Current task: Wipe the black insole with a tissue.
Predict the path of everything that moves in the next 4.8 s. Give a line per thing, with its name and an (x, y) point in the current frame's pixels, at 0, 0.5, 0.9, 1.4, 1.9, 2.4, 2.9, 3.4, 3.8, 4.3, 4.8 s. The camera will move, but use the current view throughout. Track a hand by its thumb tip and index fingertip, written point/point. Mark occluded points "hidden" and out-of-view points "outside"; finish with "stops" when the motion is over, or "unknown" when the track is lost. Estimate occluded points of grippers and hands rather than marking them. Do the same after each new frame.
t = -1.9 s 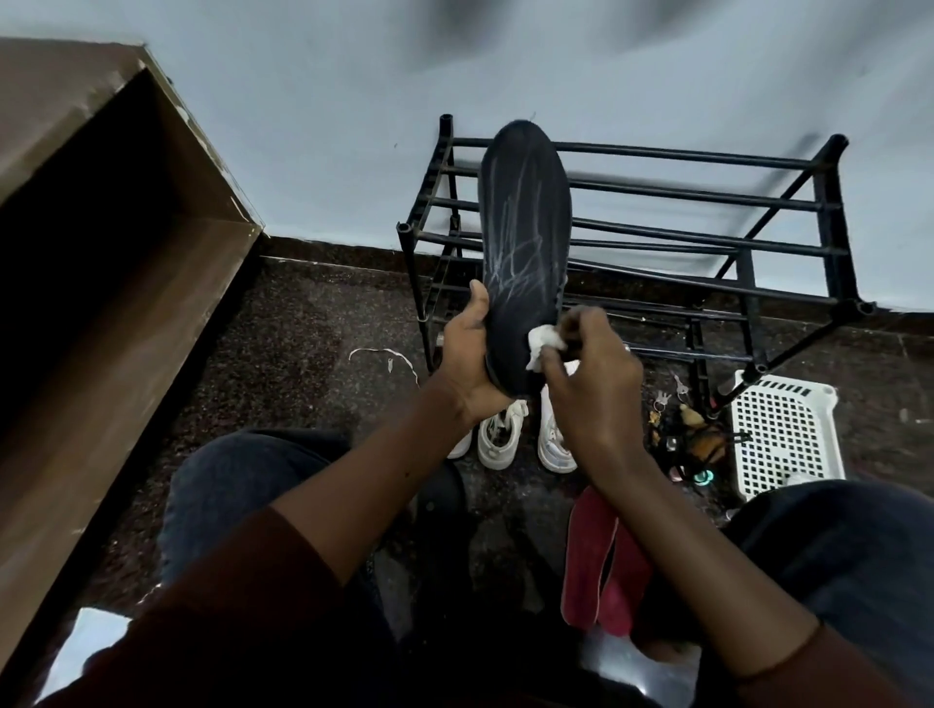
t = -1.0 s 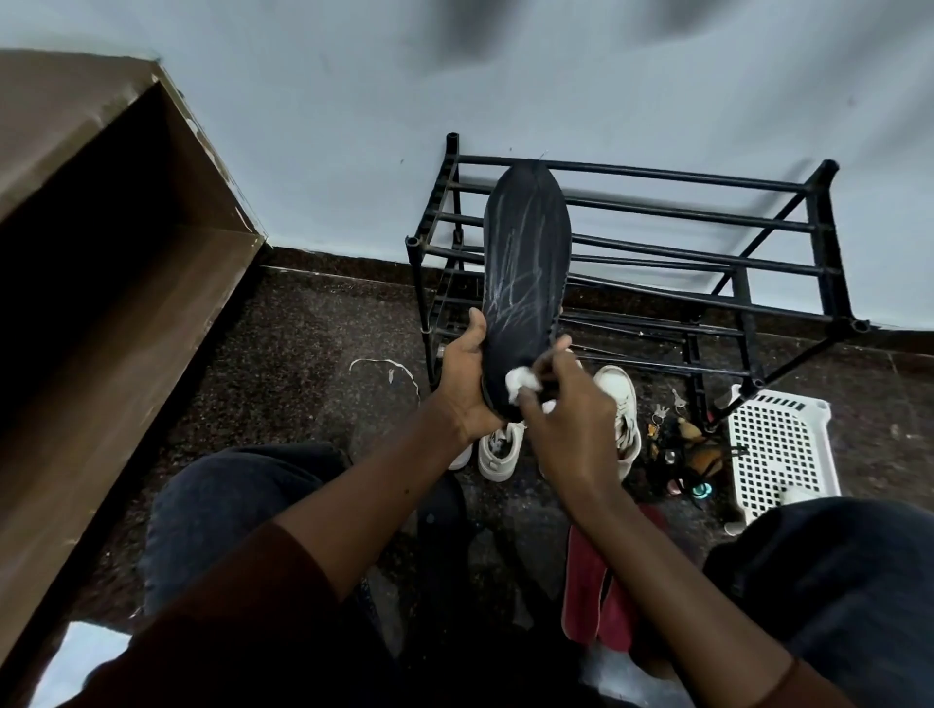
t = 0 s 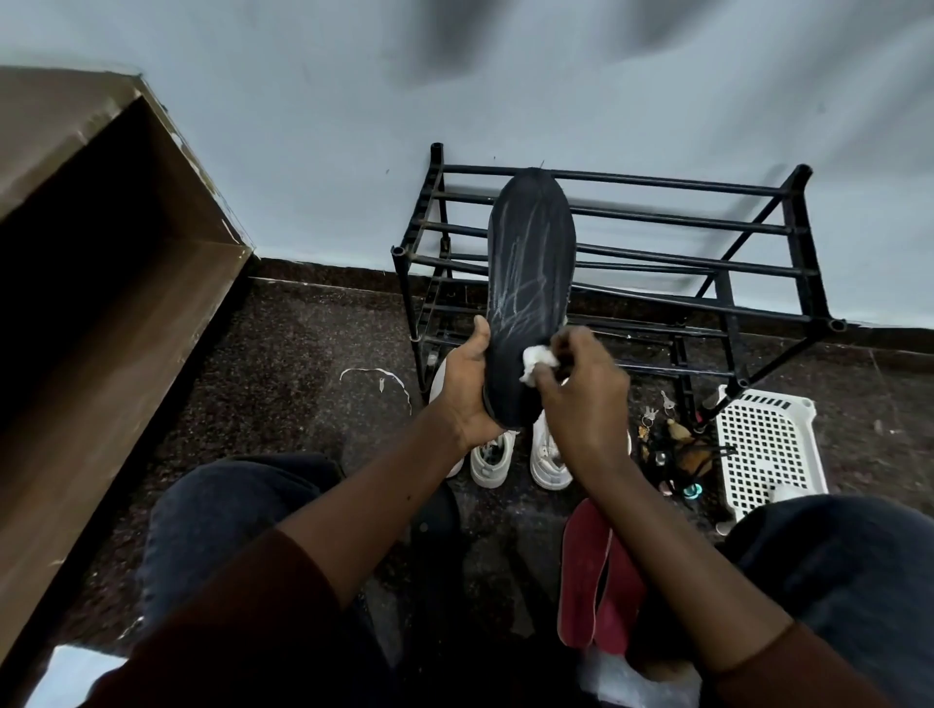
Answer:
black insole: (527, 295) (508, 291) (520, 288) (501, 278) (523, 272) (504, 283) (529, 278) (533, 270) (531, 281) (506, 279) (534, 319)
crumpled white tissue: (537, 362) (515, 408) (553, 333) (519, 401) (527, 341) (543, 376) (573, 350) (572, 339) (561, 356) (562, 415) (548, 388)
left hand: (481, 320)/(554, 337) (466, 314)/(545, 327) (483, 312)/(548, 324) (462, 309)/(530, 312) (478, 307)/(553, 320) (467, 300)/(536, 307) (523, 318)/(533, 302) (531, 325)/(530, 289) (526, 330)/(524, 295) (509, 323)/(503, 287) (515, 300)/(557, 311)
right hand: (543, 363)/(549, 353) (516, 408)/(516, 390) (558, 332)/(563, 316) (518, 397)/(521, 391) (536, 335)/(536, 339) (547, 391)/(545, 388) (566, 353)/(559, 355) (573, 339)/(571, 333) (549, 369)/(561, 361) (558, 415)/(568, 409) (540, 408)/(554, 394)

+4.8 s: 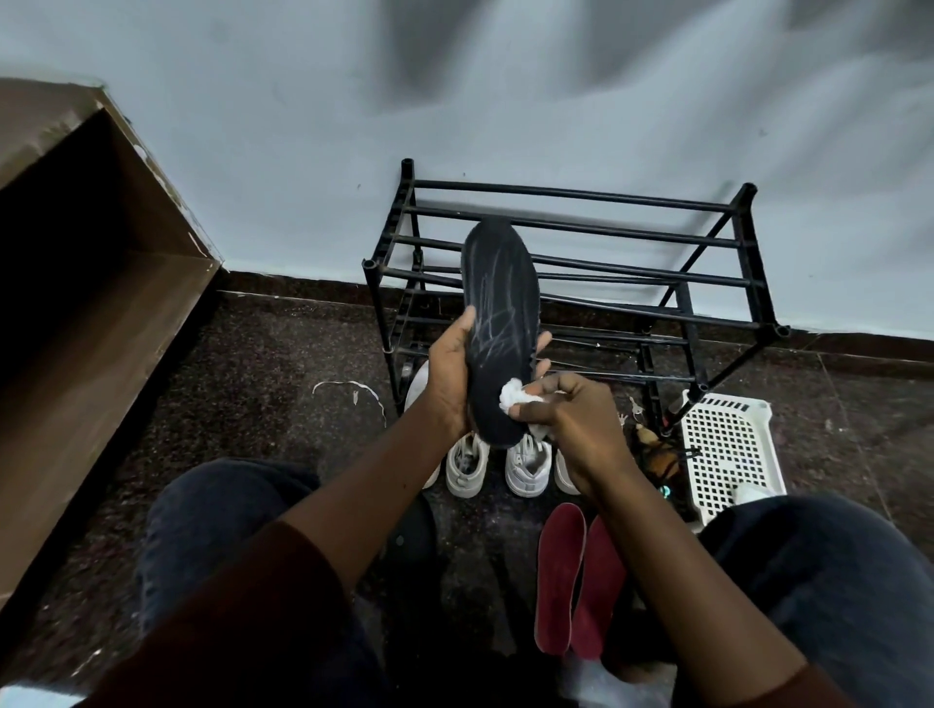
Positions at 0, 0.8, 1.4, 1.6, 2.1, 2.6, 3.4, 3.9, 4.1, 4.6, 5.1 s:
black insole: (502, 330) (508, 349) (520, 344) (510, 357) (535, 332) (541, 343) (507, 339) (472, 317) (492, 321) (488, 318) (482, 313)
crumpled white tissue: (517, 396) (464, 396) (473, 369) (464, 408) (498, 352) (502, 376) (479, 406) (452, 420) (474, 389) (484, 382) (477, 402)
left hand: (483, 311)/(524, 322) (482, 323)/(527, 339) (489, 335)/(537, 346) (485, 332)/(535, 342) (503, 328)/(551, 342) (502, 316)/(565, 340) (472, 338)/(535, 353) (440, 323)/(509, 329) (457, 328)/(518, 339) (450, 322)/(518, 337) (444, 312)/(515, 328)
right hand: (509, 416)/(522, 402) (491, 415)/(462, 403) (505, 394)/(473, 381) (486, 432)/(462, 422) (524, 370)/(502, 364) (518, 384)/(509, 378) (504, 419)/(476, 400) (480, 417)/(454, 400) (497, 391)/(476, 365) (512, 398)/(489, 366) (505, 405)/(478, 378)

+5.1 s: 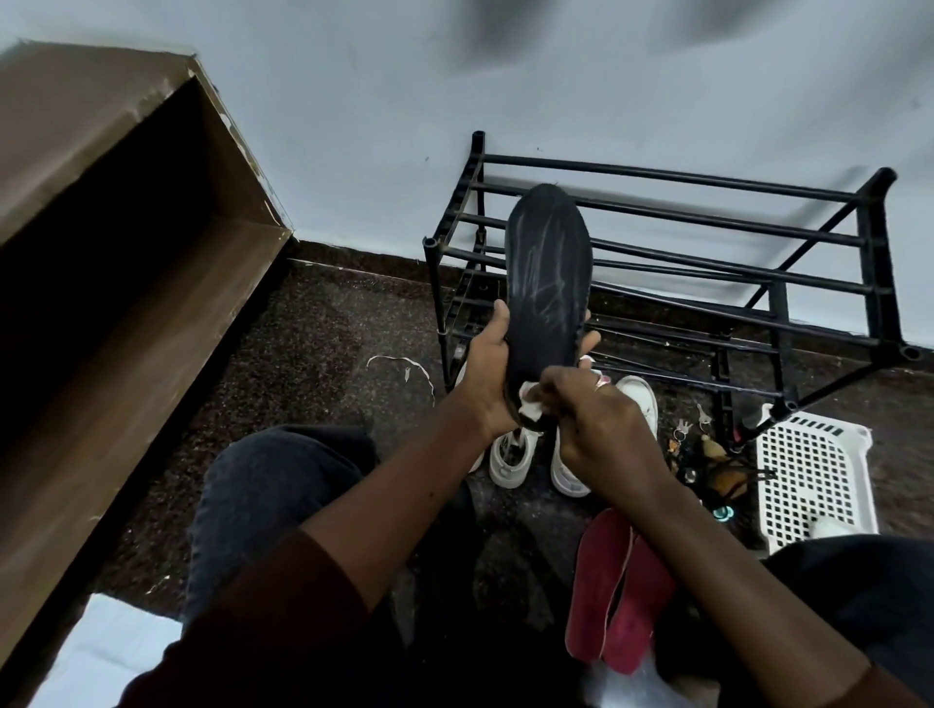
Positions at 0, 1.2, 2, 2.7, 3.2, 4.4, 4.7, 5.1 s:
black insole: (544, 304) (572, 290) (592, 311) (598, 315) (594, 332) (590, 335) (602, 327) (592, 339)
crumpled white tissue: (530, 401) (579, 367) (589, 355) (569, 366) (551, 399) (565, 449) (571, 397) (559, 426)
left hand: (503, 300)/(579, 323) (529, 304)/(592, 328) (549, 318)/(606, 345) (541, 315)/(615, 348) (544, 327)/(604, 351) (531, 332)/(622, 350) (539, 333)/(629, 356) (548, 345)/(628, 362)
right hand: (561, 408)/(534, 377) (597, 378)/(590, 353) (603, 361)/(602, 340) (583, 370)/(581, 347) (568, 406)/(562, 378) (605, 468)/(578, 429) (608, 397)/(589, 358) (588, 432)/(572, 398)

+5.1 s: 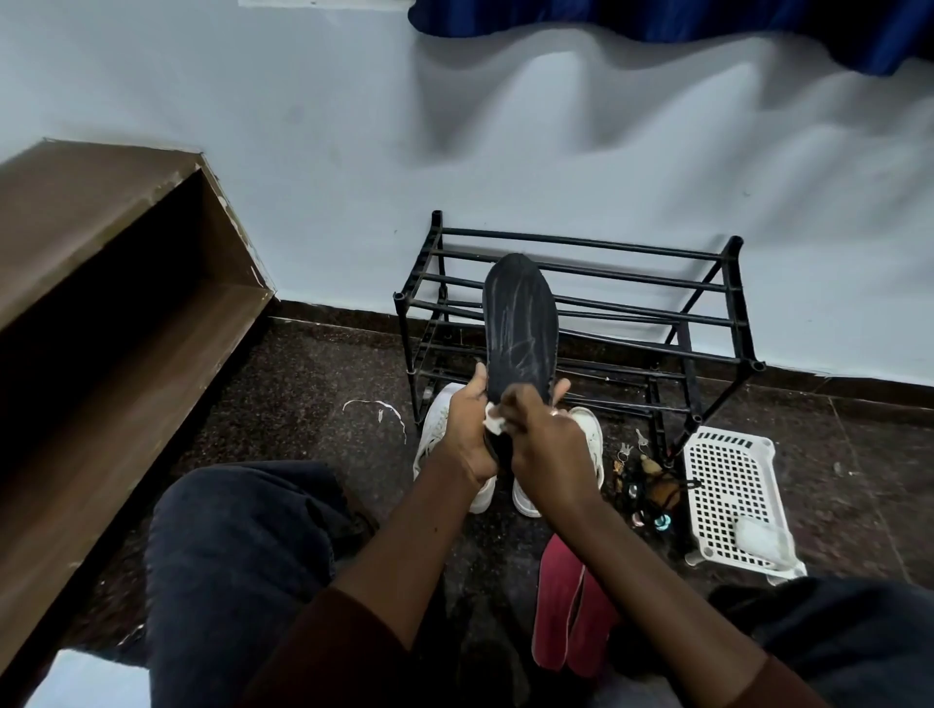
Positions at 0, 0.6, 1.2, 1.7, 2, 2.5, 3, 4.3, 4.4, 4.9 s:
black insole: (520, 359) (522, 350) (502, 348) (499, 348) (500, 346) (494, 348) (502, 357) (512, 355) (514, 359) (510, 367)
crumpled white tissue: (495, 419) (499, 387) (508, 387) (494, 430) (509, 376) (503, 411) (528, 348) (516, 375) (520, 359) (521, 420)
left hand: (488, 365)/(546, 375) (488, 363)/(548, 378) (485, 357)/(534, 370) (475, 352)/(526, 362) (474, 354)/(532, 364) (464, 354)/(532, 370) (473, 364)/(532, 371) (483, 366)/(547, 379) (485, 370)/(545, 379) (478, 375)/(537, 385)
right hand: (515, 422)/(502, 397) (517, 386)/(514, 367) (524, 386)/(519, 367) (520, 442)/(495, 409) (525, 372)/(518, 351) (520, 413)/(514, 390) (545, 351)/(542, 333) (533, 376)/(528, 354) (538, 356)/(534, 337) (534, 419)/(527, 401)

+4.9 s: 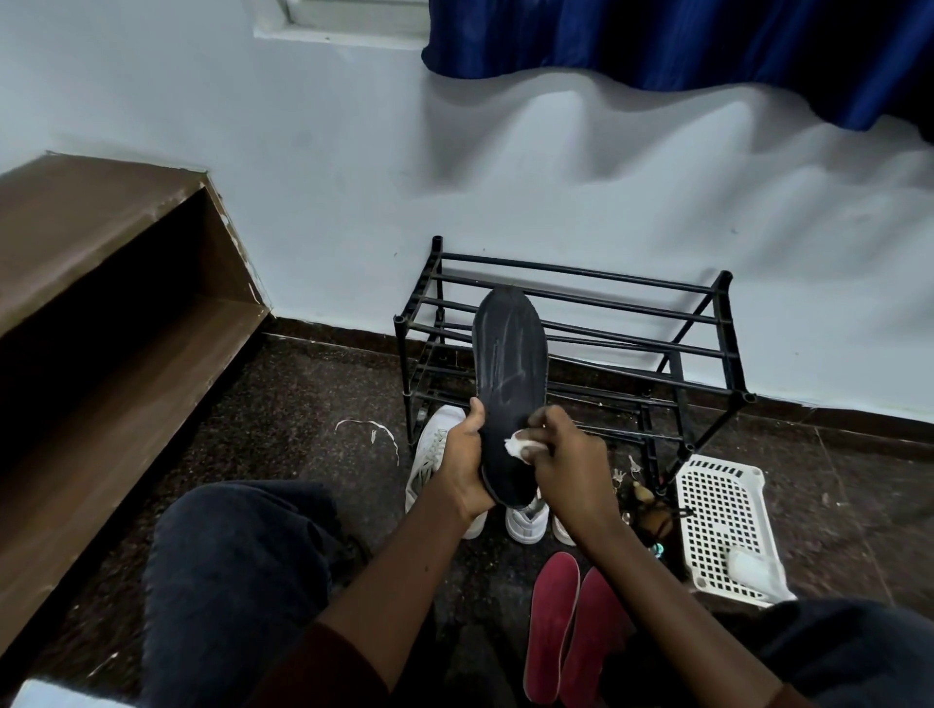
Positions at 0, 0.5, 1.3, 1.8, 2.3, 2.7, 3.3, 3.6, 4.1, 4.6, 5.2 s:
black insole: (511, 394) (514, 408) (499, 451) (509, 448) (506, 471) (504, 482) (508, 458) (501, 469) (504, 464) (498, 465) (499, 454)
crumpled white tissue: (521, 448) (532, 454) (518, 456) (481, 475) (496, 432) (488, 465) (481, 487) (497, 439) (482, 494) (493, 427) (476, 450)
left hand: (478, 401)/(537, 413) (476, 393)/(532, 413) (480, 405)/(529, 417) (480, 416)/(522, 438) (492, 437)/(517, 440) (492, 447)/(506, 446) (494, 439)/(521, 446) (491, 422)/(525, 433) (460, 418)/(513, 422) (473, 409)/(525, 424) (481, 417)/(515, 426)
right hand: (534, 447)/(528, 429) (535, 459)/(526, 453) (521, 455)/(515, 452) (509, 475)/(476, 467) (514, 440)/(503, 441) (494, 460)/(490, 472) (490, 491)/(477, 493) (513, 448)/(502, 456) (501, 510)/(488, 507) (517, 441)/(503, 446) (493, 462)/(484, 467)

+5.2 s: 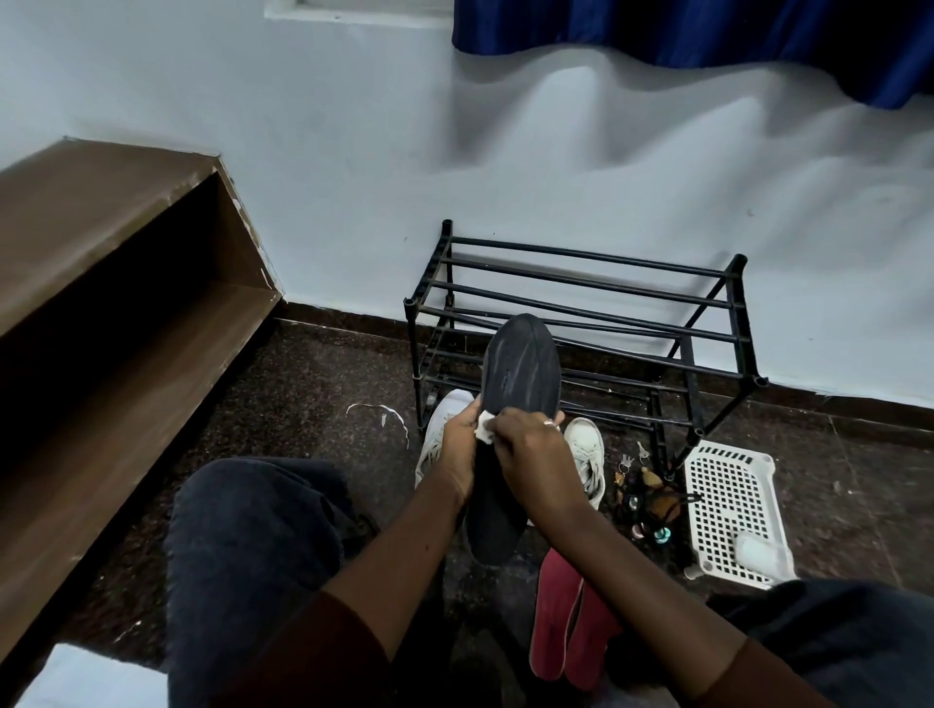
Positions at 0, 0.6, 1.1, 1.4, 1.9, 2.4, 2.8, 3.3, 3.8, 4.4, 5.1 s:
black insole: (506, 432) (515, 417) (503, 431) (498, 404) (490, 412) (479, 406) (501, 402) (502, 408) (501, 418) (498, 416) (508, 432)
crumpled white tissue: (485, 428) (482, 446) (494, 403) (474, 436) (475, 452) (491, 490) (514, 407) (501, 464) (511, 395) (502, 406) (508, 440)
left hand: (489, 397)/(523, 405) (475, 386)/(532, 402) (482, 381)/(523, 402) (462, 369)/(512, 382) (452, 375)/(513, 386) (450, 379)/(504, 389) (478, 374)/(520, 380) (477, 375)/(524, 387) (479, 386)/(521, 391) (475, 378)/(521, 389) (483, 390)/(535, 409)
right hand: (501, 440)/(491, 444) (503, 457)/(483, 459) (510, 412)/(496, 405) (495, 442)/(474, 440) (492, 458)/(472, 457) (512, 488)/(487, 487) (526, 414)/(514, 418) (515, 479)/(499, 463) (530, 412)/(519, 415) (517, 420)/(507, 417) (535, 467)/(513, 457)

